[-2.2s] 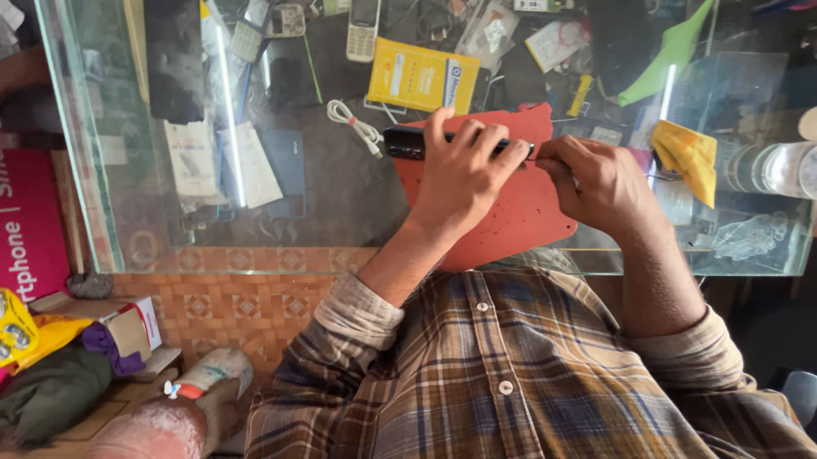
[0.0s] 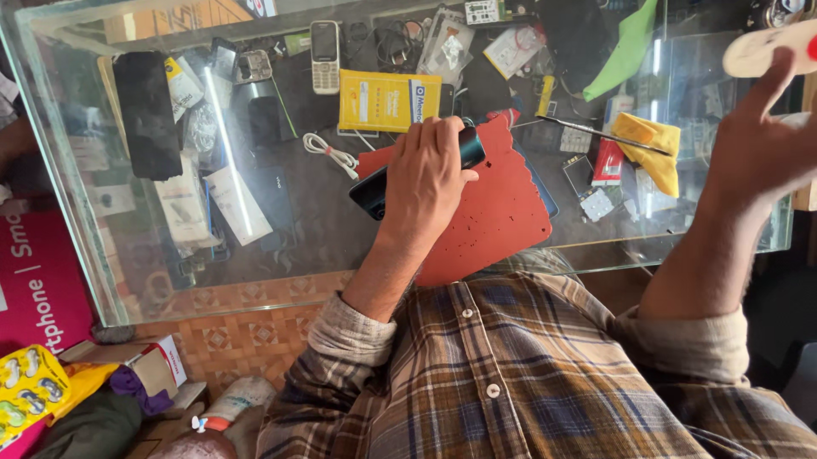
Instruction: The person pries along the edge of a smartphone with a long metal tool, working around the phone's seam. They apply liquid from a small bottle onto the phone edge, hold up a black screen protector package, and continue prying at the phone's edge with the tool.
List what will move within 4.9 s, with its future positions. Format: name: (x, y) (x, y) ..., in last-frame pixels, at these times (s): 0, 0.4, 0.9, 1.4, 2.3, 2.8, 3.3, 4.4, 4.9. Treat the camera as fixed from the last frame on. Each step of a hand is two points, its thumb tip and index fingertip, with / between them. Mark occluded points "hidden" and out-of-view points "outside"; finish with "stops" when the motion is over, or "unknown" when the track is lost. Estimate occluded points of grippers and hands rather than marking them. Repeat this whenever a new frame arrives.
dark teal smartphone: (416, 170) (416, 171) (428, 189) (435, 203) (433, 202) (425, 181) (421, 175) (249, 215) (384, 194)
small white bottle with red cap: hidden (528, 137) (588, 154) (606, 185) (585, 186) (661, 101) (676, 26) stops
black and yellow screen protector package: (148, 115) (148, 115) (148, 115) (148, 115) (148, 115) (148, 115) (148, 115) (304, 305) (508, 273)
left hand: (476, 172)/(457, 127) (471, 165)/(459, 126) (476, 173)/(469, 169) (481, 189)/(478, 192) (478, 190)/(477, 188) (477, 182)/(470, 157) (475, 184)/(447, 137) (298, 228)/(209, 184) (439, 203)/(396, 150)

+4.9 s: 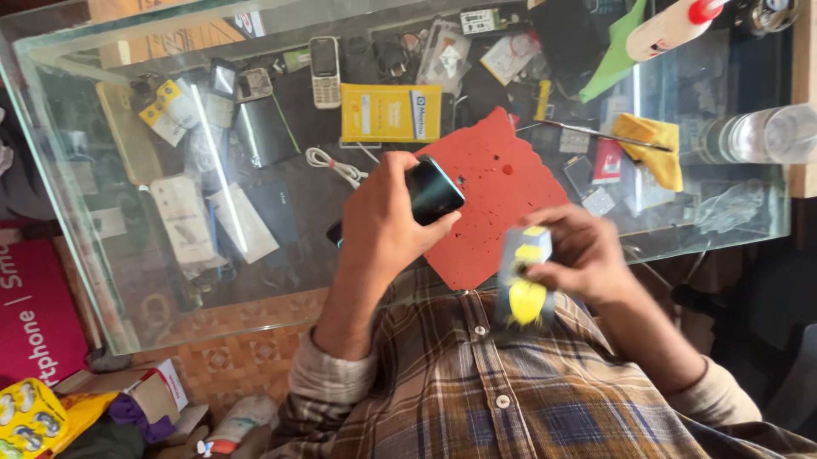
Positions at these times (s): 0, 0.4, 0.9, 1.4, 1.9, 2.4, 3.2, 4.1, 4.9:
dark teal smartphone: (400, 207) (433, 207) (438, 210) (436, 207) (440, 204) (500, 208) (513, 197) (450, 197) (449, 197)
black and yellow screen protector package: (526, 277) (579, 221) (564, 105) (550, 87) (659, 145) (563, 194) (582, 151) (600, 133) (587, 135)
left hand: (454, 212)/(410, 162) (489, 210)/(460, 166) (492, 216)/(468, 169) (490, 216)/(462, 170) (493, 216)/(457, 164) (530, 249)/(509, 171) (546, 221)/(503, 160) (503, 201)/(495, 162) (501, 204)/(494, 166)
right hand: (537, 269)/(532, 225) (573, 208)/(598, 142) (535, 170)/(535, 150) (541, 164)/(541, 142) (681, 110)/(685, 105) (549, 167)/(537, 132) (563, 163)/(563, 139) (534, 166)/(534, 148) (518, 184)/(524, 167)

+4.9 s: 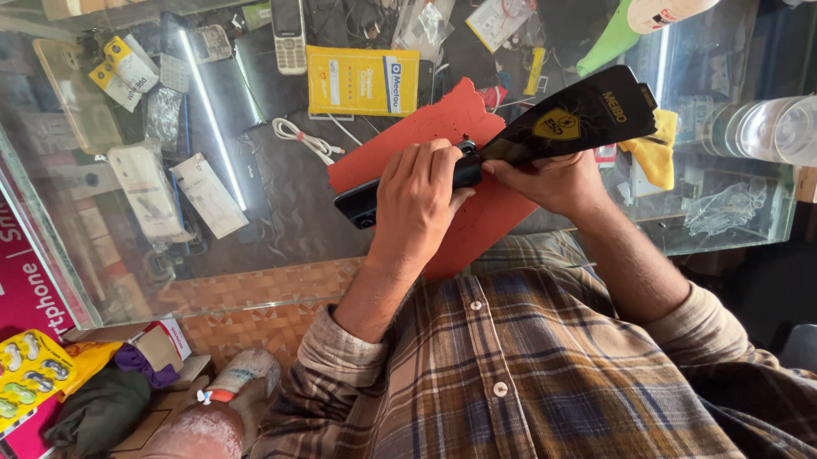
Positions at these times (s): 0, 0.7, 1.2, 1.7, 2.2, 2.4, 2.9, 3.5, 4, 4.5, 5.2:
dark teal smartphone: (408, 186) (409, 184) (450, 162) (424, 158) (420, 171) (419, 166) (418, 170) (404, 178) (406, 181) (398, 182) (412, 178)
black and yellow screen protector package: (562, 124) (528, 127) (507, 156) (461, 111) (485, 120) (510, 170) (563, 140) (535, 90) (536, 117) (526, 115) (487, 40)
left hand: (467, 194)/(456, 155) (469, 197)/(453, 155) (505, 177)/(430, 131) (479, 164)/(407, 140) (461, 173)/(416, 152) (461, 170)/(423, 149) (459, 170)/(428, 163) (447, 174)/(410, 163) (438, 177)/(407, 163) (439, 174)/(394, 161) (452, 152)/(410, 156)
right hand: (490, 170)/(498, 152) (496, 190)/(494, 164) (507, 174)/(511, 153) (479, 163)/(482, 141) (469, 182)/(458, 150) (474, 180)/(464, 155) (469, 175)/(474, 161) (458, 171)/(461, 144) (456, 169)/(458, 150) (454, 173)/(454, 148) (472, 155)/(464, 124)

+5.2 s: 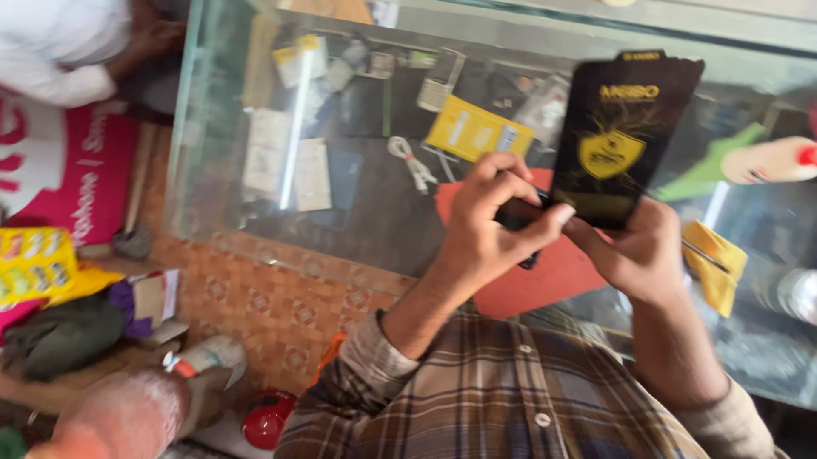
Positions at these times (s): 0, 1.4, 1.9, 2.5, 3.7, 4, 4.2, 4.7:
dark teal smartphone: (523, 219) (480, 216) (505, 276) (513, 281) (510, 290) (513, 283) (512, 282) (509, 276)
black and yellow screen protector package: (615, 144) (538, 218) (621, 258) (640, 223) (602, 271) (624, 288) (619, 291) (575, 308)
left hand: (564, 211)/(531, 202) (501, 159)/(488, 155) (547, 221)/(523, 214) (558, 238)/(514, 235) (548, 262)/(508, 251) (542, 265)/(506, 253) (541, 268)/(506, 256) (541, 281)/(516, 269)
right hand: (567, 224)/(568, 199) (565, 246)/(579, 244) (605, 270)/(619, 267) (558, 257)/(560, 244) (533, 310)/(548, 275) (543, 306)/(551, 284) (535, 308)/(545, 290) (522, 326)/(531, 309)

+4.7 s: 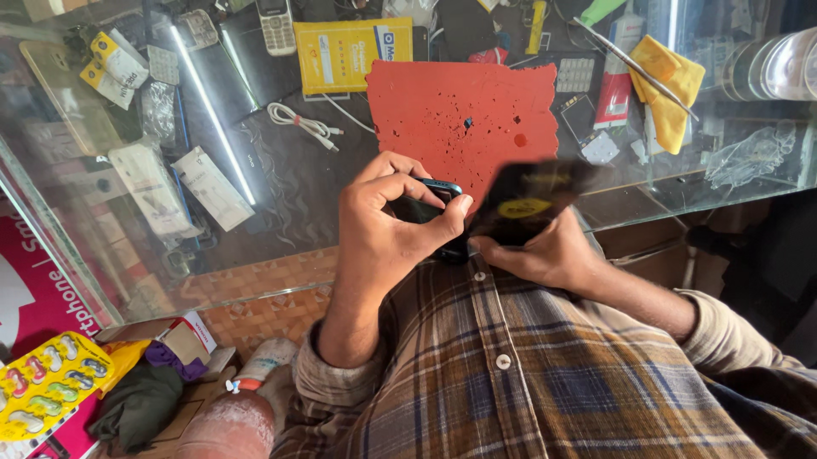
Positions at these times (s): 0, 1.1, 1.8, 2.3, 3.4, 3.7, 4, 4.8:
dark teal smartphone: (431, 214) (430, 154) (419, 145) (417, 143) (387, 136) (398, 133) stops
black and yellow screen protector package: (527, 201) (579, 191) (544, 177) (540, 190) (487, 168) (566, 147) (537, 155) (528, 165)
left hand: (467, 203)/(436, 201) (455, 177)/(432, 154) (432, 175)/(415, 141) (422, 169)/(408, 139) (406, 137)/(323, 110) (423, 142)/(339, 105) (437, 148)/(351, 101) (442, 149)/(357, 108)
right hand: (481, 246)/(483, 224) (492, 177)/(492, 166) (491, 172)/(489, 164) (486, 179)/(490, 167) (477, 185)/(480, 177) (489, 176)/(487, 159) (475, 177)/(478, 164) (473, 184)/(478, 168)

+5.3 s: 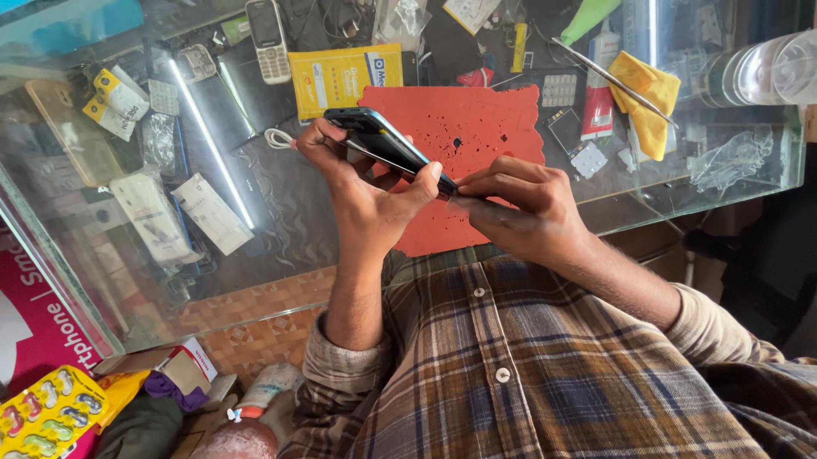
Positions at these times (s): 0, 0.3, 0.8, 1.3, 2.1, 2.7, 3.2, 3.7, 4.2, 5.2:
dark teal smartphone: (387, 150) (383, 149) (382, 139) (372, 122) (379, 118) (364, 123) (377, 126) (372, 123) (377, 126) (379, 126)
long metal pry tool: (614, 82) (614, 82) (614, 82) (614, 82) (614, 82) (614, 82) (614, 82) (614, 82) (607, 59) (606, 116)
small white bottle with red cap: hidden hidden outside outside (538, 173) (604, 77) outside outside stops
black and yellow screen protector package: (504, 214) (490, 180) (530, 96) (521, 100) stops
left hand: (433, 164)/(349, 137) (422, 158)/(339, 129) (410, 137)/(322, 111) (397, 116)/(305, 93) (420, 116)/(323, 86) (387, 118)/(300, 98) (404, 132)/(315, 108) (398, 123)/(308, 104) (401, 125)/(310, 105) (406, 124)/(313, 102)
right hand: (455, 215)/(466, 197) (466, 216)/(466, 199) (533, 159)/(567, 142) (618, 30)/outside (537, 189)/(533, 136) (605, 95)/(643, 31) outside outside (623, 71)/(629, 69) (595, 99)/(600, 95)

